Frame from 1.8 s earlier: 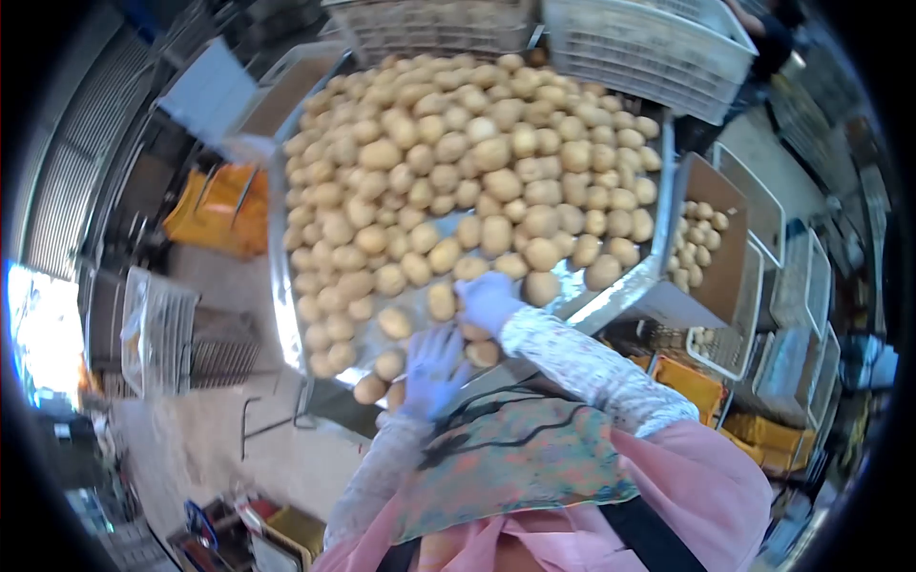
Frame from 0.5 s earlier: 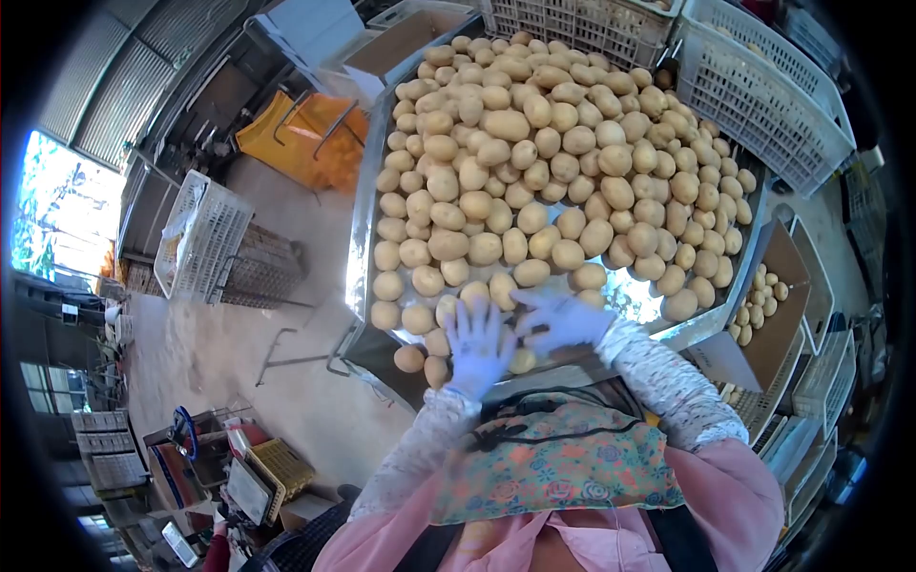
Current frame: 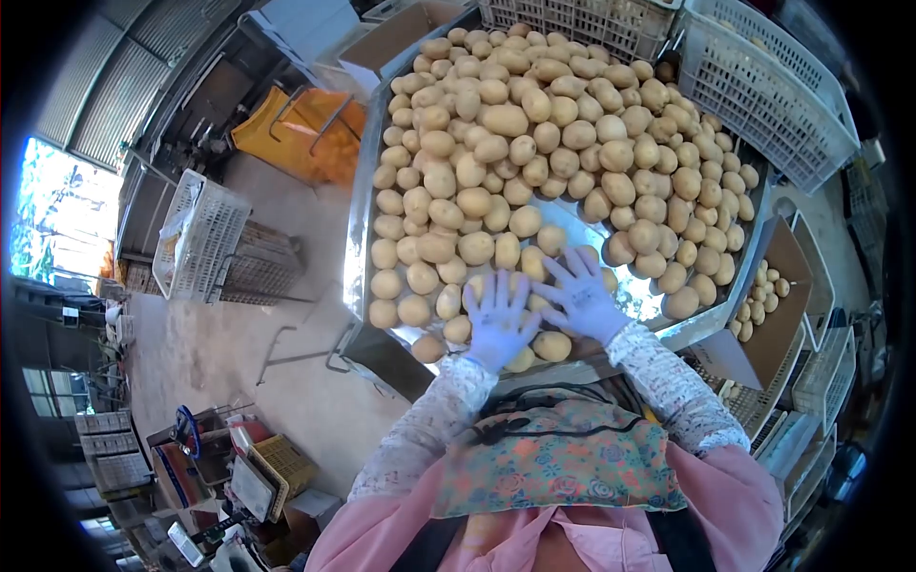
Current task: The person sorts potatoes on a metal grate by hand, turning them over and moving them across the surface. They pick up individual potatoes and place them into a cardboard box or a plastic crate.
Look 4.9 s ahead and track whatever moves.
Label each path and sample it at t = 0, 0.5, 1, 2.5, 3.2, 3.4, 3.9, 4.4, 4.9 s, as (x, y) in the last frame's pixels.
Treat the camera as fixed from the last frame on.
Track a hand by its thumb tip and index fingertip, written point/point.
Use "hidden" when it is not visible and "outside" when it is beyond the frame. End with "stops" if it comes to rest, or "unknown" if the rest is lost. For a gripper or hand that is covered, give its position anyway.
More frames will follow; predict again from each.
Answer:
yellow potato: hidden hidden hidden hidden hidden (517, 152) (660, 280) hidden hidden
left hand: (525, 316)/(511, 279) (457, 315)/(432, 285) (517, 316)/(500, 281) (521, 294)/(491, 262) (503, 341)/(485, 316) (542, 353)/(541, 322) (488, 346)/(475, 307) (525, 347)/(518, 306) (478, 338)/(459, 306)
right hand: (546, 311)/(536, 282) (501, 360)/(491, 337) (546, 260)/(549, 226) (611, 192)/(622, 161) (541, 214)/(536, 184) (525, 163)/(515, 148) (652, 290)/(662, 257) (658, 330)/(666, 301) (510, 371)/(494, 345)

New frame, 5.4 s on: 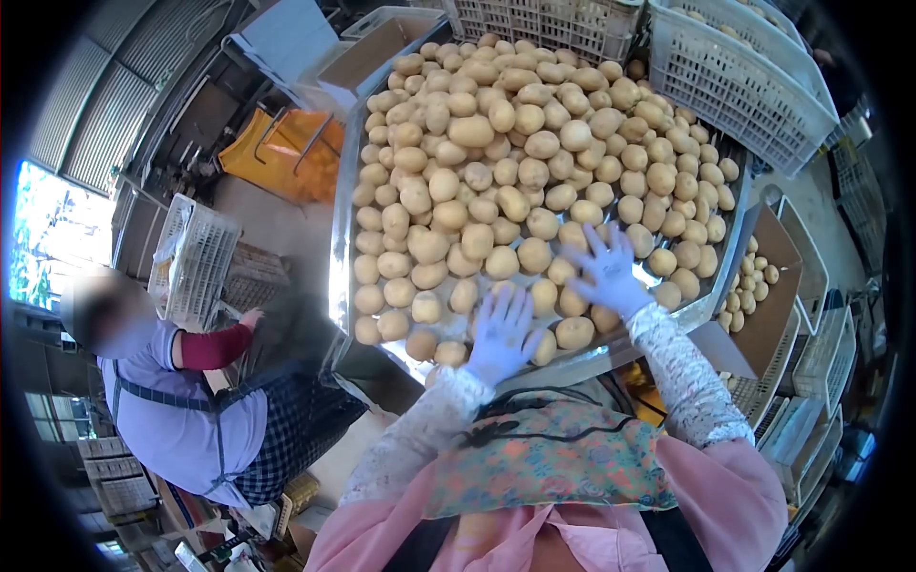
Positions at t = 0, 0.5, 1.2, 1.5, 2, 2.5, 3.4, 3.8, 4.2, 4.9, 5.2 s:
yellow potato: hidden hidden hidden hidden hidden (483, 210) (675, 333) hidden hidden hidden hidden
yellow potato: hidden hidden hidden hidden hidden hidden hidden hidden (519, 317) (673, 378) hidden
left hand: (528, 330)/(516, 295) (457, 332)/(436, 303) (505, 351)/(500, 311) (525, 327)/(504, 293) (438, 344)/(414, 318) (507, 316)/(473, 282) (451, 328)/(433, 295) (534, 332)/(526, 299) (452, 349)/(428, 321) (439, 310)/(406, 284) (520, 349)/(504, 308)
right hand: (577, 281)/(573, 249) (487, 361)/(474, 340) (691, 282)/(709, 262) (674, 303)/(696, 271) (479, 387)/(461, 367) (475, 224)/(475, 205) (673, 330)/(667, 317) (655, 348)/(656, 323) (510, 340)/(503, 317) (664, 382)/(653, 360) (610, 346)/(612, 302)

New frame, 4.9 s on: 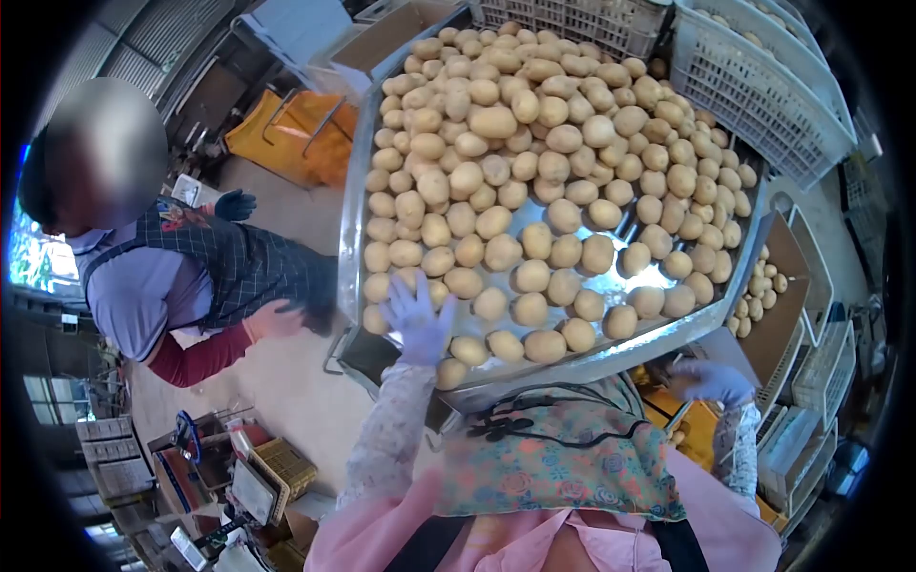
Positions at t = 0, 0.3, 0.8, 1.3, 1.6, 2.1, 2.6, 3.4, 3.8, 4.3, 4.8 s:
yellow potato: hidden hidden hidden hidden hidden hidden hidden (628, 267) (593, 271) (650, 254) (854, 350)
left hand: (452, 302)/(418, 273) (533, 345)/(519, 303) (492, 343)/(477, 306) (552, 338)/(545, 295) (470, 345)/(457, 307) (493, 355)/(477, 313) (528, 350)/(516, 309) (526, 313)/(489, 273) (465, 325)/(436, 292) (499, 272)/(473, 239) (466, 310)/(444, 272)
right hand: (675, 385)/(664, 363) (624, 347)/(629, 303) (528, 366)/(511, 342) (614, 262)/(628, 232) (579, 334)/(586, 303) (630, 221)/(633, 193) (625, 233)/(626, 205) (645, 293)/(644, 263) (592, 303)/(580, 272) (641, 271)/(645, 239) (848, 334)/(864, 346)

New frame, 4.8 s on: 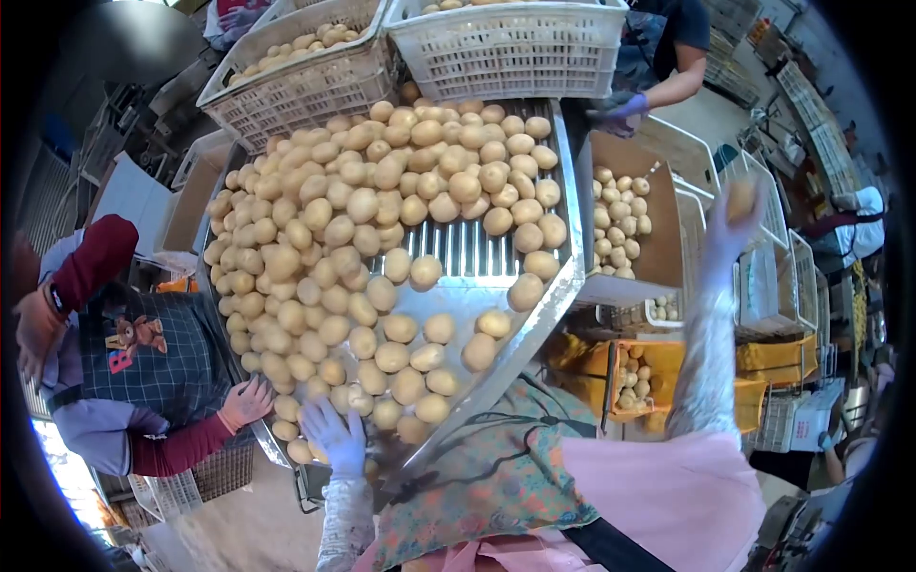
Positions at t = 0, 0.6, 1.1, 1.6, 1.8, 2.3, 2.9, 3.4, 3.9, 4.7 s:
left hand: (353, 413)/(317, 395) (373, 455)/(343, 432) (362, 409)/(323, 394) (432, 385)/(394, 358) (397, 423)/(372, 396) (379, 394)/(346, 380) (361, 418)/(337, 401) (390, 348)/(355, 330) (373, 460)/(347, 438) (435, 402)/(407, 374)
right hand: (721, 190)/(751, 182) (438, 401)/(399, 375) (419, 308)/(405, 292) (348, 321)/(337, 294) (398, 340)/(374, 323) (431, 399)/(399, 374) (430, 422)/(387, 406) (481, 242)/(486, 205) (446, 384)/(422, 358) (441, 316)/(425, 289)

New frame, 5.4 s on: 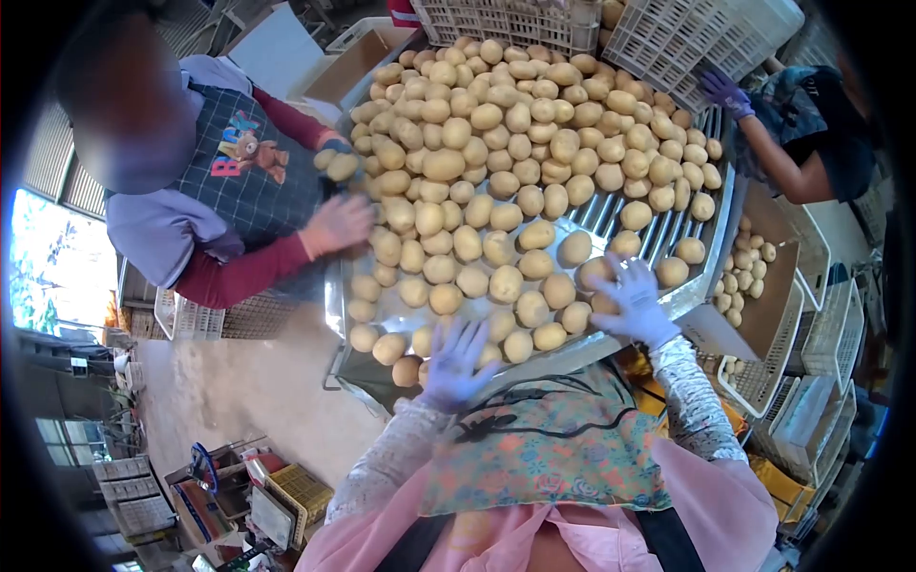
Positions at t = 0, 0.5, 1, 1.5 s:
left hand: (494, 364)/(484, 325) (460, 343)/(441, 310) (507, 339)/(493, 297) (450, 335)/(425, 307)
right hand: (596, 317)/(590, 278) (496, 372)/(473, 363) (548, 327)/(529, 296) (469, 383)/(451, 365)

